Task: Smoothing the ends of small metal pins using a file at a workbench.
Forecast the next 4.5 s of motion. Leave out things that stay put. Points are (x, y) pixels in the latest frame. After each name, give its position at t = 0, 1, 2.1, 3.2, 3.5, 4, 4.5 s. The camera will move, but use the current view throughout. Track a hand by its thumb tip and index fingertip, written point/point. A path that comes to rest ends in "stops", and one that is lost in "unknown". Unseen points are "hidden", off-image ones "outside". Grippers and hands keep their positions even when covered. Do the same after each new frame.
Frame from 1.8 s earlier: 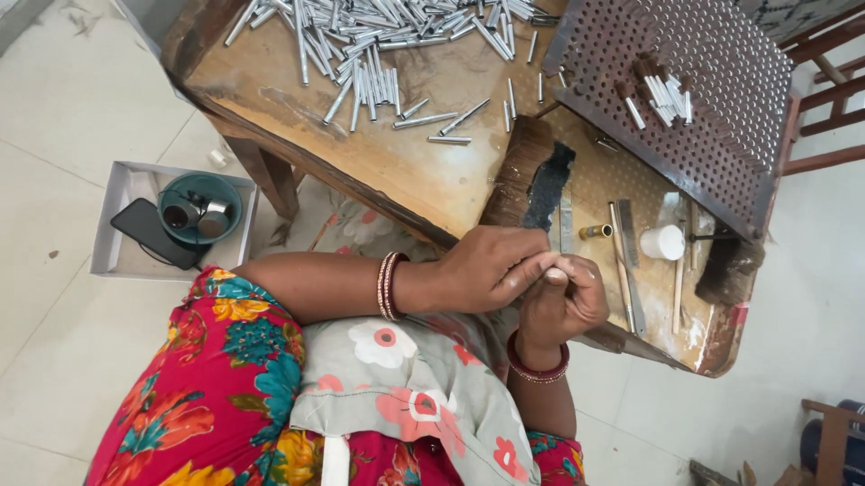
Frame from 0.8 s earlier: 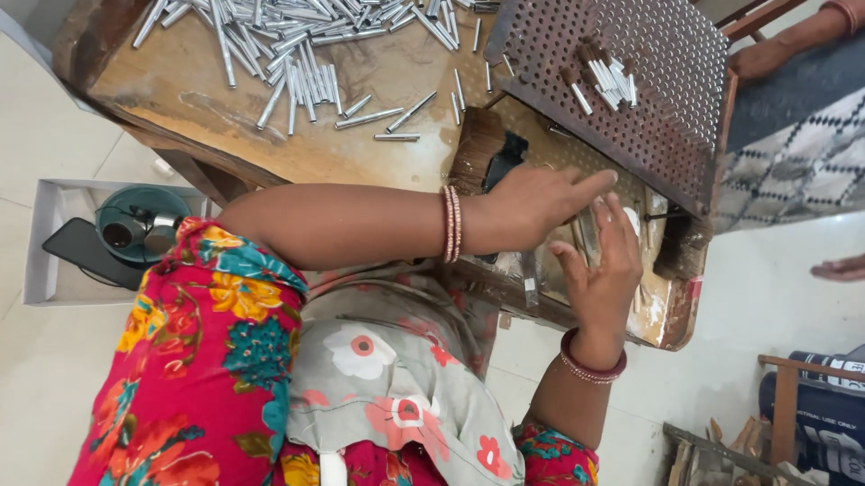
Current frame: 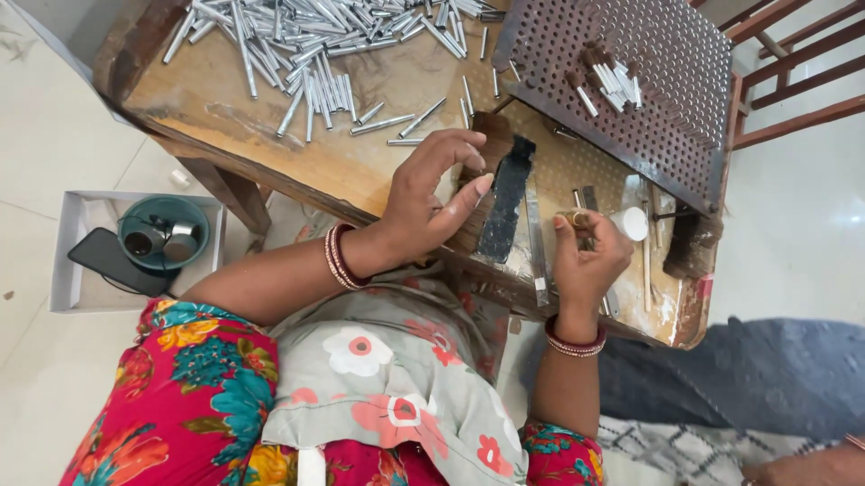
small brass tube: (573, 220) (551, 225) stops
left hand: (484, 183)/(475, 167) (489, 200)/(483, 185) (529, 260)/(519, 259) (496, 261)/(511, 247) (497, 264)/(512, 250) (498, 263)/(508, 250) (503, 274)/(510, 260)
right hand: (560, 214)/(574, 213) (570, 219)/(576, 219) (538, 267)/(543, 261) (561, 274)/(550, 263) (551, 276)/(548, 267) (509, 294)/(547, 248) (519, 340)/(558, 253)

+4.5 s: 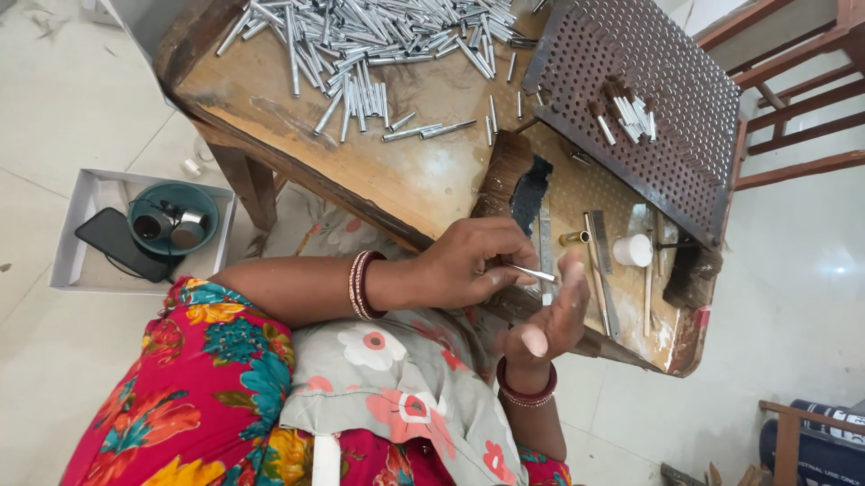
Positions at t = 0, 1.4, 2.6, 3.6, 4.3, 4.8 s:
thin wooden stick: (596, 273) (625, 284) (609, 267) stops
small silver metal tube: (534, 273) (511, 197) (533, 267) (530, 291) (571, 327) (548, 340)
left hand: (521, 280)/(529, 266) (514, 214)/(511, 216) (533, 288)/(530, 272) (524, 263)/(525, 271) (514, 355)/(511, 331) (491, 363)/(492, 352)
right hand: (536, 343)/(575, 263) (612, 287)/(621, 292) (528, 302)/(544, 278) (523, 309)/(531, 302) (570, 340)/(579, 334) (555, 355)/(553, 347)

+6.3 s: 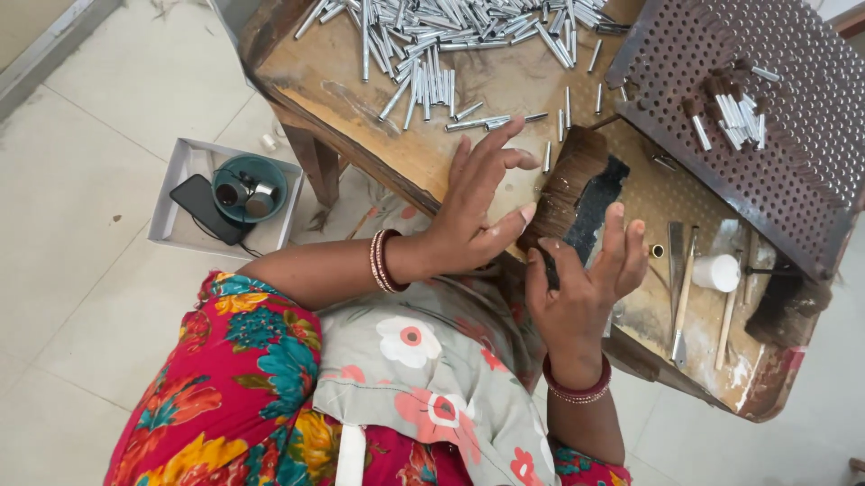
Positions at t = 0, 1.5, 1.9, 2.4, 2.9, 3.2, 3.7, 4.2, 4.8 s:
small brass tube: (654, 251) (654, 251) (654, 251) (668, 242) (680, 234) (666, 237) (666, 236) (666, 230) (659, 230)
left hand: (523, 213)/(529, 164) (586, 275)/(574, 277) (651, 258)/(721, 177) (662, 250)/(708, 216) (637, 208)/(690, 150) (585, 156)/(571, 145) (556, 147)/(553, 132) (556, 139)/(547, 132) (548, 141)/(543, 123)
right hand: (537, 251)/(545, 244) (603, 294)/(606, 283) (684, 247)/(679, 249) (663, 254)/(678, 244) (643, 230)/(661, 227) (639, 222)/(652, 224) (623, 220)/(640, 219) (621, 219)/(640, 226) (620, 223)/(640, 228)

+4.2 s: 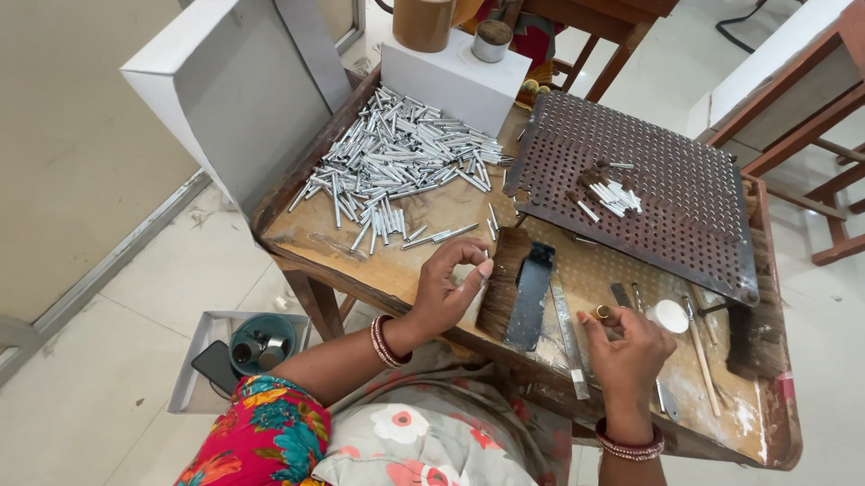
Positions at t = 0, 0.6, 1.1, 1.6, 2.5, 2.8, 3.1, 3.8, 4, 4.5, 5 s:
small brass tube: (603, 315) (601, 317) (586, 330) stops
small silver metal tube: (487, 254) (487, 254) (487, 254) (487, 254) (487, 254) (487, 254) (495, 277) (519, 347) (517, 349) (503, 344) (510, 350)
left hand: (488, 266)/(482, 263) (485, 268)/(478, 257) (487, 276)/(481, 265) (561, 332)/(563, 305) (556, 349)/(551, 352) (491, 256)/(502, 250) (484, 273)/(486, 266) (540, 364)/(547, 348) (538, 367)/(548, 352) (534, 361)/(539, 348) (548, 374)/(550, 361)
right hand: (580, 317)/(599, 319) (580, 320)/(600, 321) (606, 315)/(612, 314) (630, 354)/(618, 351) (574, 359)/(580, 360) (629, 366)/(637, 361) (623, 359)/(628, 358) (583, 369)/(583, 364) (571, 369)/(582, 365) (576, 379)/(594, 356) (547, 410)/(575, 349)

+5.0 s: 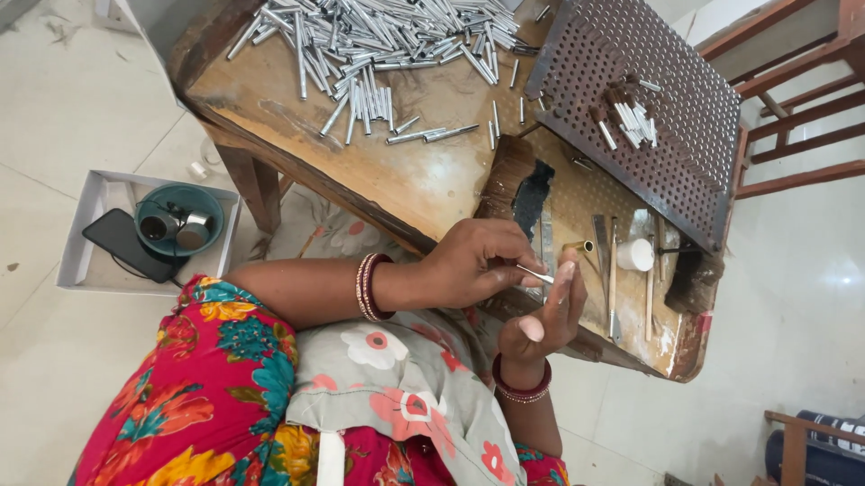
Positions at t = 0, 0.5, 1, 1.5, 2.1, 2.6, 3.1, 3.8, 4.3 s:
thin wooden stick: (612, 277) (618, 245) (542, 279) (548, 281) (588, 269) stops
small silver metal tube: (535, 274) (516, 217) (505, 188) (508, 209) (532, 287) (526, 288) (519, 299) (549, 333) (565, 328)
left hand: (529, 284)/(534, 271) (514, 237)/(509, 234) (505, 201)/(507, 203) (511, 223)/(505, 228) (528, 278)/(532, 270) (523, 263)/(524, 268) (529, 292)/(533, 289) (498, 361)/(497, 354) (500, 359)/(495, 343)
right hand: (532, 324)/(568, 262) (618, 267)/(632, 268) (550, 298)/(565, 301) (551, 293)/(565, 290) (530, 303)/(536, 288) (525, 310)/(533, 301) (518, 301)/(528, 309) (551, 357)/(554, 348) (565, 344)/(568, 335)

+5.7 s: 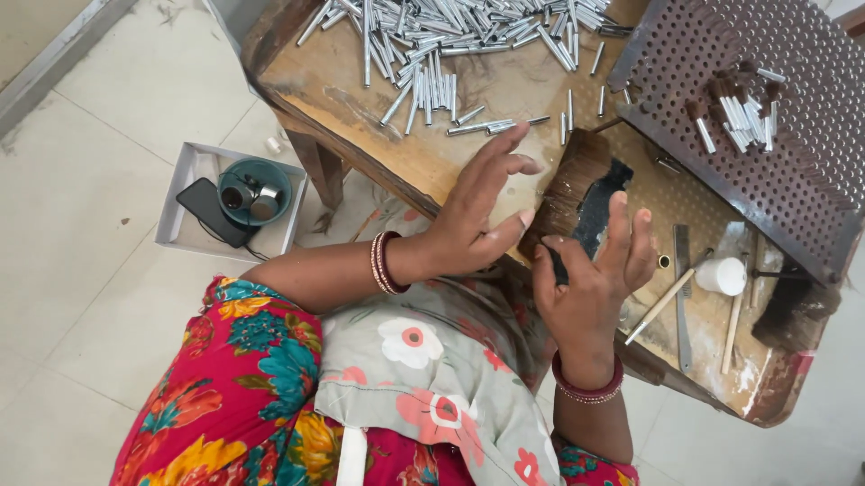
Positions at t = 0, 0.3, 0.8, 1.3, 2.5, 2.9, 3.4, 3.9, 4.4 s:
left hand: (523, 213)/(531, 163) (531, 253)/(544, 218) (532, 252)/(537, 236) (595, 273)/(587, 267) (692, 266)/(719, 233) (670, 236)/(724, 184) (583, 173)/(572, 175) (572, 175)/(561, 174) (588, 189)/(583, 175)
right hand: (542, 247)/(550, 241) (547, 240)/(556, 240) (582, 250)/(590, 249) (592, 282)/(610, 276) (686, 267)/(695, 261) (664, 257)/(717, 239) (644, 256)/(661, 252) (639, 256)/(659, 262) (669, 252)/(681, 249)

